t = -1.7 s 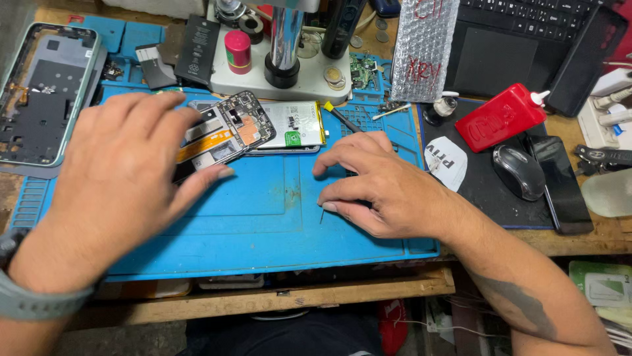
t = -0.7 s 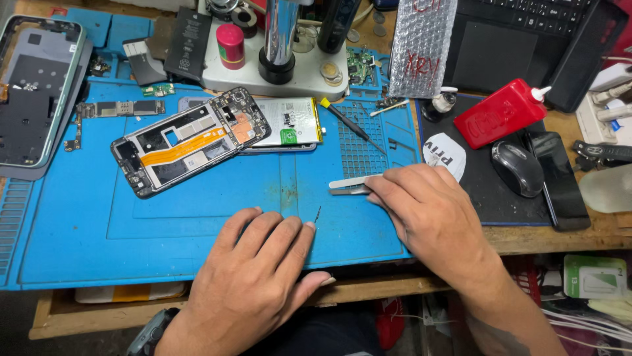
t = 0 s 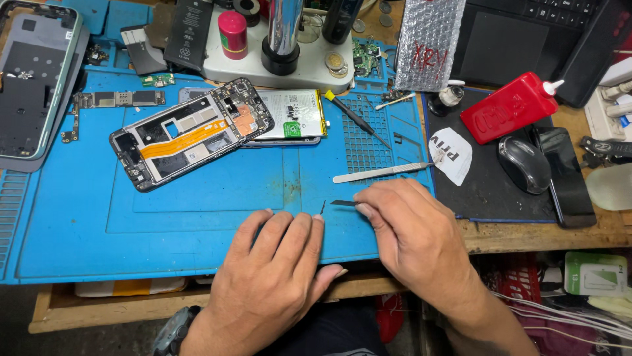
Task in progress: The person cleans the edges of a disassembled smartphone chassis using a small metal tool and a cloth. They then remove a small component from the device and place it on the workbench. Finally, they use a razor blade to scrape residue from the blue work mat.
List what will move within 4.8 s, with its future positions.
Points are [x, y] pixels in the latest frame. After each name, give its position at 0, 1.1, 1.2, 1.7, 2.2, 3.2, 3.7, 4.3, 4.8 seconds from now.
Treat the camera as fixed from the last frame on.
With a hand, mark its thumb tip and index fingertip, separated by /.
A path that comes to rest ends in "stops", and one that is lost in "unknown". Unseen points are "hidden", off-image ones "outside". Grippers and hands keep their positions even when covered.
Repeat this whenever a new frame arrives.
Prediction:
long thin metal razor blade: [348, 204] [330, 209] [329, 209] [328, 213] [328, 211] [328, 209] [327, 207] [328, 211] [327, 213]
left hand: [336, 271]/[314, 220] [335, 265]/[315, 221] [335, 265]/[314, 221] [336, 270]/[318, 225] [335, 265]/[316, 223] [337, 264]/[316, 221] [336, 265]/[313, 221] [283, 275]/[310, 186] [287, 287]/[319, 194]
right hand: [363, 208]/[361, 197] [337, 215]/[346, 204] stops

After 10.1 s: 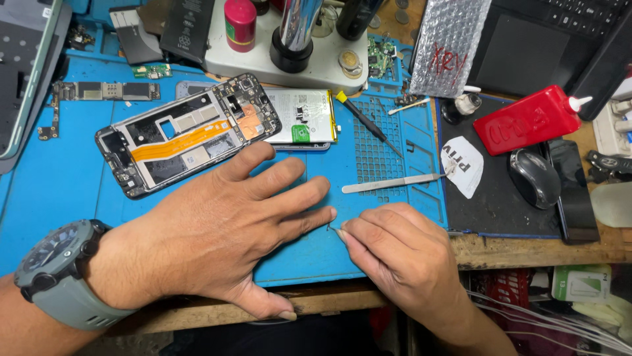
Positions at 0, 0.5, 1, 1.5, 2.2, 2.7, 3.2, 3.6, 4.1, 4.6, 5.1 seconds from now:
left hand: [292, 315]/[319, 203] [291, 315]/[318, 205] [291, 315]/[318, 203] [291, 315]/[319, 203] [291, 317]/[319, 206] [292, 318]/[320, 205] [292, 319]/[319, 203] [292, 316]/[317, 206] [293, 320]/[308, 204] stops

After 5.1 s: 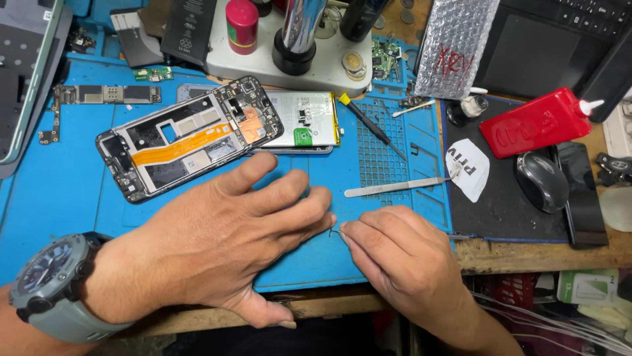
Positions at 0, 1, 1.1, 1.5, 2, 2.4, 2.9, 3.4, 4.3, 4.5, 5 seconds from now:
long thin metal razor blade: [338, 231] [336, 232] [334, 233] [348, 222] stops
left hand: [292, 328]/[306, 205] [289, 330]/[294, 201] [286, 328]/[292, 202] [289, 328]/[311, 204] [289, 326]/[313, 206] [284, 328]/[311, 205] [283, 325]/[309, 205] [286, 325]/[309, 200] [285, 325]/[312, 208] [285, 326]/[315, 210] [284, 328]/[316, 213]
right hand: [347, 238]/[350, 224] [346, 241]/[346, 227] [344, 244]/[344, 230] [353, 233]/[354, 219] [337, 262]/[334, 234] [342, 254]/[342, 236] [343, 255]/[335, 235] [345, 251]/[336, 240] [347, 260]/[336, 251] [351, 264]/[342, 255] [347, 260]/[336, 237]

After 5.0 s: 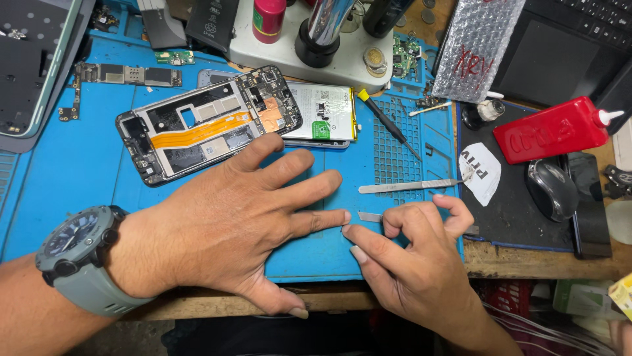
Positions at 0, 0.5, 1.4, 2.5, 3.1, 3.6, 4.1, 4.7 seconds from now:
long thin metal razor blade: [370, 217] [370, 217] [370, 217] [370, 217] [370, 217] [373, 220] [384, 222] [385, 225]
left hand: [298, 319]/[332, 208] [298, 315]/[332, 205] [298, 315]/[332, 207] [296, 318]/[333, 206] [290, 329]/[305, 226] [286, 332]/[315, 229] [284, 334]/[299, 233] [284, 335]/[288, 241]
right hand: [358, 256]/[349, 233] [358, 255]/[348, 237] [357, 257]/[348, 232] [367, 267]/[375, 241] [386, 244]/[391, 232] [385, 237]/[392, 212] [398, 234]/[407, 221] [403, 239]/[391, 209]

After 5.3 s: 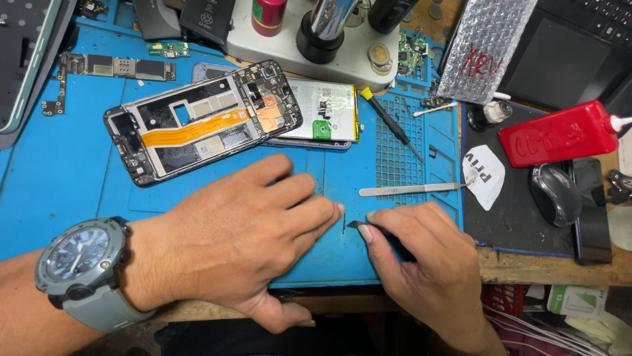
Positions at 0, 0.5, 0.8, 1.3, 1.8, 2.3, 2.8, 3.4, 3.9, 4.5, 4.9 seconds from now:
left hand: [298, 323]/[307, 217] [304, 316]/[329, 204] [303, 317]/[329, 203] [302, 315]/[332, 202] [307, 316]/[330, 199] [307, 312]/[336, 200] [306, 310]/[335, 199] [304, 311]/[332, 197] [309, 314]/[334, 199] [303, 308]/[332, 198] [304, 309]/[333, 196]

